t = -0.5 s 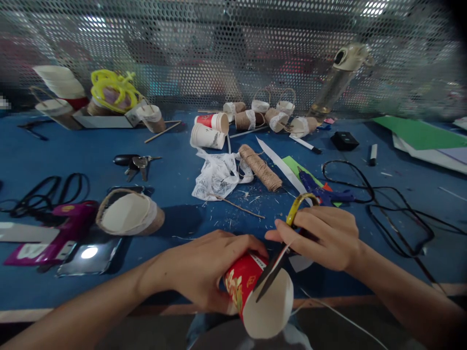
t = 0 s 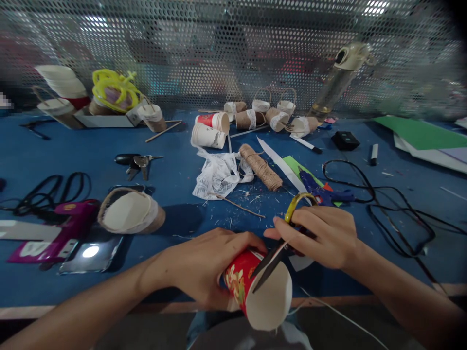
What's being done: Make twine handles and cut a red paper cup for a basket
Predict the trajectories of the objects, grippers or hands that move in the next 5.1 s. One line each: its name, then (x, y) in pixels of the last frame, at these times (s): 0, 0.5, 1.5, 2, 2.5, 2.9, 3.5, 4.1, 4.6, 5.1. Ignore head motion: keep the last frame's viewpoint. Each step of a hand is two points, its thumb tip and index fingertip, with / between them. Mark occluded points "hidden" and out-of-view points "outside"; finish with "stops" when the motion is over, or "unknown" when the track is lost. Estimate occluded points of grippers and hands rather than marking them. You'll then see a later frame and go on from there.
red paper cup: (258, 288) (258, 284) (258, 287) (258, 279) (253, 250) (252, 255) (248, 262) (248, 271) (248, 281) (249, 283)
scissors with yellow and red handles: (282, 245) (279, 241) (276, 244) (275, 238) (277, 222) (277, 225) (277, 230) (275, 233) (274, 240) (275, 243)
left hand: (245, 320)/(262, 259) (244, 330)/(262, 256) outside/(254, 272) outside/(263, 280) (253, 288)/(259, 222) (248, 299)/(259, 233) (235, 330)/(262, 251) (231, 341)/(261, 250) (227, 349)/(259, 264) (234, 332)/(260, 260)
right hand: (271, 230)/(276, 227) (269, 232)/(271, 222) (268, 235)/(270, 227) (278, 229)/(270, 227) (289, 214)/(275, 215) (287, 217)/(273, 218) (287, 222)/(271, 222) (280, 224)/(273, 226) (277, 229)/(271, 230) (283, 231)/(268, 229)

